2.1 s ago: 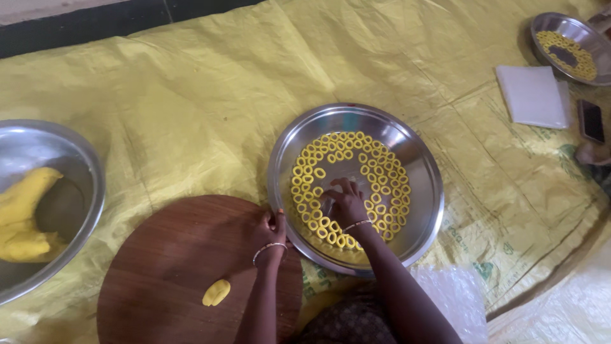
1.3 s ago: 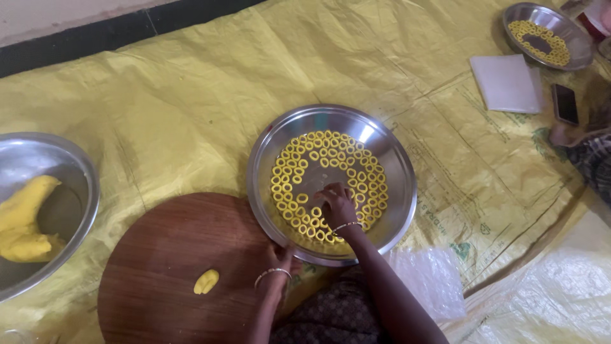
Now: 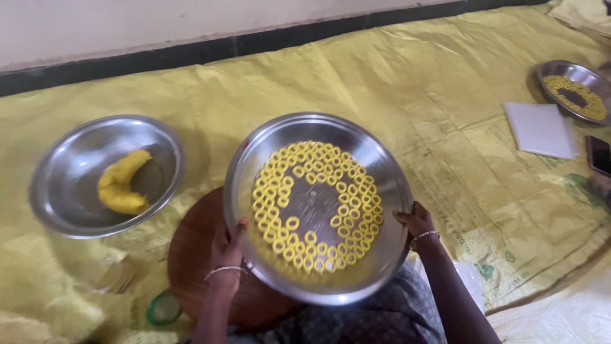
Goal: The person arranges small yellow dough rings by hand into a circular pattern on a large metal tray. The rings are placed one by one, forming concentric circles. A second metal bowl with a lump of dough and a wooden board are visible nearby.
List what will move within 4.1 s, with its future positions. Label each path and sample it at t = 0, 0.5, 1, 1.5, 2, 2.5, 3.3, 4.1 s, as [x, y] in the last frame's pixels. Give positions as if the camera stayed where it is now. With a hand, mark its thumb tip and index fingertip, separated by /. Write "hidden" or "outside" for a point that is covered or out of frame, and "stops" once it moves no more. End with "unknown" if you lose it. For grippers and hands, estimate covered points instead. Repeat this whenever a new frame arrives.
large steel tray of yellow dough rings: [319, 207] [290, 255] [297, 250] [296, 249] stops
left hand: [243, 225]/[238, 226] [211, 252]/[213, 251] [213, 252]/[217, 250] [217, 250]/[219, 247] [217, 250]/[219, 245] [219, 248]/[221, 244] stops
right hand: [395, 213]/[400, 209] [366, 232]/[370, 225] [283, 215]/[278, 199] [280, 211]/[272, 198] [276, 211]/[262, 202] [267, 215]/[254, 208] [257, 212]/[253, 206] [255, 210]/[255, 207]

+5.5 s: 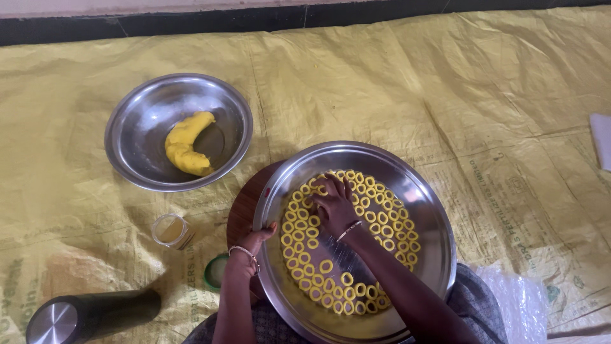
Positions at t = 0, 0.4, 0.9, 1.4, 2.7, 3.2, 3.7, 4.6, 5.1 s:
large steel tray of yellow dough rings: [354, 243] [354, 243] [354, 243] [354, 244] [355, 244] [353, 244] [354, 244] [333, 216] [331, 209]
left hand: [275, 231]/[275, 227] [276, 232]/[274, 227] [275, 233]/[276, 228] [275, 233]/[275, 228] [276, 230]/[273, 227] [275, 227]/[272, 227] [273, 230]/[270, 226] [259, 221]/[244, 189] [255, 217]/[246, 193]
right hand: [322, 209]/[310, 202] [318, 218]/[305, 211] [316, 225]/[301, 222] [316, 232]/[300, 229] [316, 256]/[302, 256] [317, 259]/[303, 259] [320, 266]/[306, 267] [323, 257]/[312, 256] [325, 250]/[310, 250]

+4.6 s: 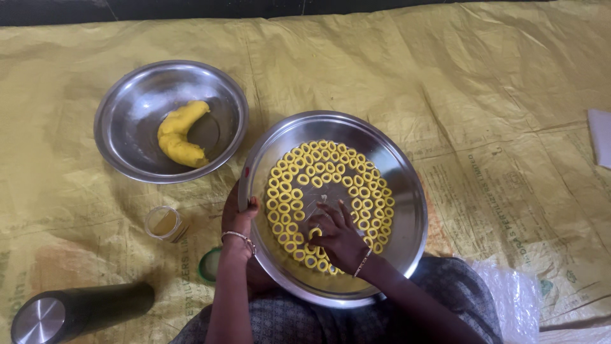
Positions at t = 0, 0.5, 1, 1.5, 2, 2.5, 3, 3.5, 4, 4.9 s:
large steel tray of yellow dough rings: [333, 208] [331, 202] [327, 191] [326, 190] [325, 188] [323, 187] stops
left hand: [259, 211]/[244, 179] [254, 208]/[246, 183] [248, 200]/[246, 194] stops
right hand: [322, 249]/[311, 248] [325, 242]/[310, 241] [338, 237]/[324, 235] [343, 235]/[324, 233] [345, 238]/[331, 236] [358, 233]/[342, 228] [361, 236]/[344, 234] [372, 229]/[356, 223] [368, 235]/[351, 229] [352, 242]/[333, 236]

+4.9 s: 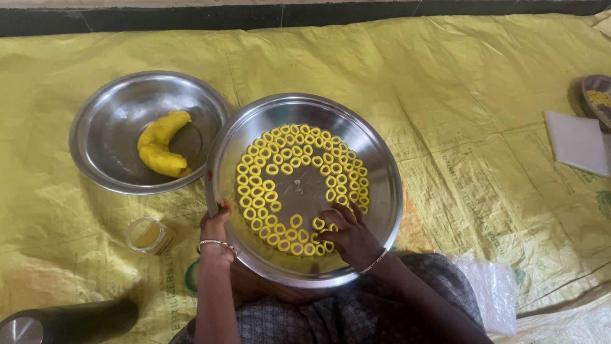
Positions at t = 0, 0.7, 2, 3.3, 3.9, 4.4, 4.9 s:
large steel tray of yellow dough rings: [304, 190] [305, 189] [325, 184] [401, 192] [409, 195] stops
left hand: [229, 204]/[228, 201] [228, 203]/[229, 201] [255, 201]/[253, 194] [337, 196]/[325, 198] [331, 185]/[327, 210] [332, 183]/[330, 206] [332, 183]/[329, 205]
right hand: [336, 245]/[318, 240] [330, 240]/[307, 234] [416, 198]/[423, 181] [448, 197]/[451, 180] [387, 187]/[380, 175] [385, 185]/[375, 179] [393, 189]/[381, 181]

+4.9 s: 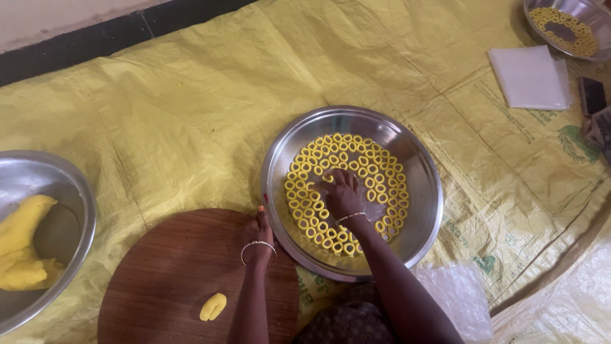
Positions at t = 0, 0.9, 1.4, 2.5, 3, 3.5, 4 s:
right hand: [331, 195]/[316, 189] [331, 186]/[322, 171] [326, 190]/[314, 177] [333, 183]/[321, 169] [327, 183]/[319, 170] [337, 179]/[333, 167] [340, 177]/[337, 166]

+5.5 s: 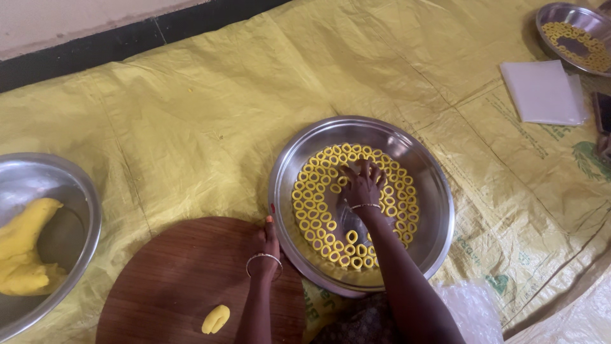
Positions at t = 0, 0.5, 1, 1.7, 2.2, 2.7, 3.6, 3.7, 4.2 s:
large steel tray of yellow dough rings: [361, 205] [360, 205] [357, 205] [358, 204] [357, 204] [352, 209] [280, 246] [267, 269] [259, 293]
left hand: [270, 218]/[277, 238] [269, 218]/[276, 235] [266, 217]/[273, 236] [280, 223]/[278, 231] [278, 224]/[278, 231] [279, 229]/[275, 232] [188, 280]/[190, 274] [168, 300]/[175, 293] [160, 321]/[170, 314]
right hand: [348, 183]/[342, 169] [355, 181]/[346, 165] [350, 182]/[350, 176] [355, 179]/[350, 164] [355, 180]/[351, 165] [421, 218]/[447, 201] [371, 232]/[375, 222] [360, 240]/[363, 228] [346, 256]/[347, 237]

